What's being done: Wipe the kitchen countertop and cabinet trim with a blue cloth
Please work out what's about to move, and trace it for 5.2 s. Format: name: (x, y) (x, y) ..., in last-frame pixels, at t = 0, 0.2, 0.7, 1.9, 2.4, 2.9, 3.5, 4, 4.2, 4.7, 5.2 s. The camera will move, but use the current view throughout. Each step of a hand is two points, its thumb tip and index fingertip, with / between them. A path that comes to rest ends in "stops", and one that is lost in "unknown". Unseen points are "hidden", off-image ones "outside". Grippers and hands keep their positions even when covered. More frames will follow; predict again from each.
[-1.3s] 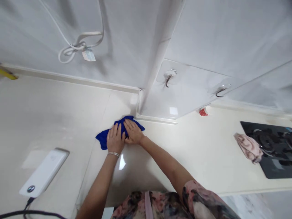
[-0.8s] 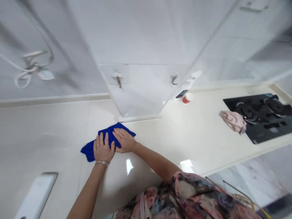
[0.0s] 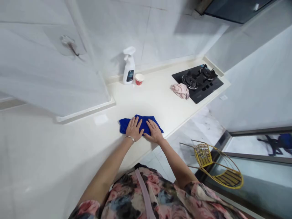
blue cloth: (141, 125) (153, 131) (138, 128) (130, 100) (118, 93) (126, 108) (150, 128) (145, 122) (126, 121) (69, 147) (46, 122)
left hand: (143, 129)/(141, 119) (155, 136)/(154, 126) (138, 135)/(138, 126) (83, 143)/(72, 139) (83, 144)/(71, 140) (82, 143)/(71, 139) (73, 147)/(68, 141) (46, 172)/(37, 166) (47, 172)/(38, 166) (47, 174)/(39, 167) (52, 174)/(44, 167)
right hand: (144, 133)/(146, 121) (156, 140)/(159, 128) (141, 136)/(143, 122) (125, 104)/(126, 95) (113, 97)/(108, 89) (121, 114)/(116, 105) (148, 133)/(144, 124) (139, 124)/(143, 115) (120, 125)/(124, 114) (64, 158)/(57, 141) (38, 128)/(43, 112)

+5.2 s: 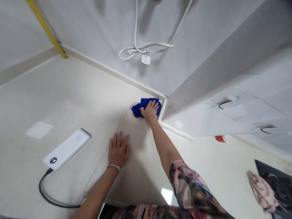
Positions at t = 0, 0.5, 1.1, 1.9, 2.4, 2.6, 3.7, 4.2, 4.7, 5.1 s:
blue cloth: (146, 108) (144, 115) (164, 180) (155, 183) (148, 180) (186, 200) (149, 168) (191, 198) (232, 211) (189, 153)
left hand: (128, 146)/(128, 135) (128, 145)/(128, 135) (128, 143)/(125, 132) (130, 144)/(127, 132) (131, 144)/(127, 132) (132, 145)/(128, 132) (133, 145)/(128, 132) (136, 147)/(133, 132) unknown
right hand: (141, 108)/(151, 101) (140, 117)/(146, 107) (164, 192)/(159, 175) (151, 195)/(149, 176) (145, 189)/(145, 172) (183, 208)/(184, 190) (144, 173)/(150, 158) (187, 203)/(191, 190) (228, 195)/(237, 206) (182, 151)/(189, 145)

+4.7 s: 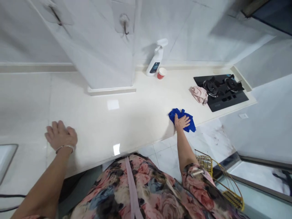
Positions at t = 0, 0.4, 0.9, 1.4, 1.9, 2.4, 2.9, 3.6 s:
blue cloth: (182, 120) (138, 104) (127, 124) (114, 112) (76, 101) (77, 87) (85, 115) (87, 117)
right hand: (176, 113)/(184, 115) (131, 106)/(136, 99) (126, 133)/(120, 124) (111, 121)/(108, 109) (71, 107)/(71, 94) (70, 93)/(73, 81) (82, 125)/(77, 111) (115, 135)/(106, 131)

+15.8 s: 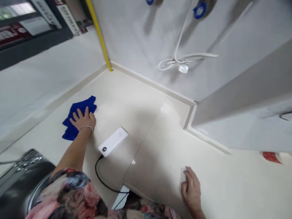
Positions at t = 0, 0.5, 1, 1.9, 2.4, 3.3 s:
blue cloth: (79, 117) (124, 99) (156, 115) (202, 168) (229, 169) (240, 166)
left hand: (91, 113)/(86, 108) (136, 99)/(133, 93) (167, 123)/(167, 115) (205, 183)/(215, 188) (240, 188)/(247, 184) (250, 185)/(257, 179)
right hand: (186, 182)/(184, 172) (186, 181)/(183, 170) (182, 174)/(183, 163) (229, 218)/(233, 207) (220, 208)/(231, 203) (219, 206)/(229, 202)

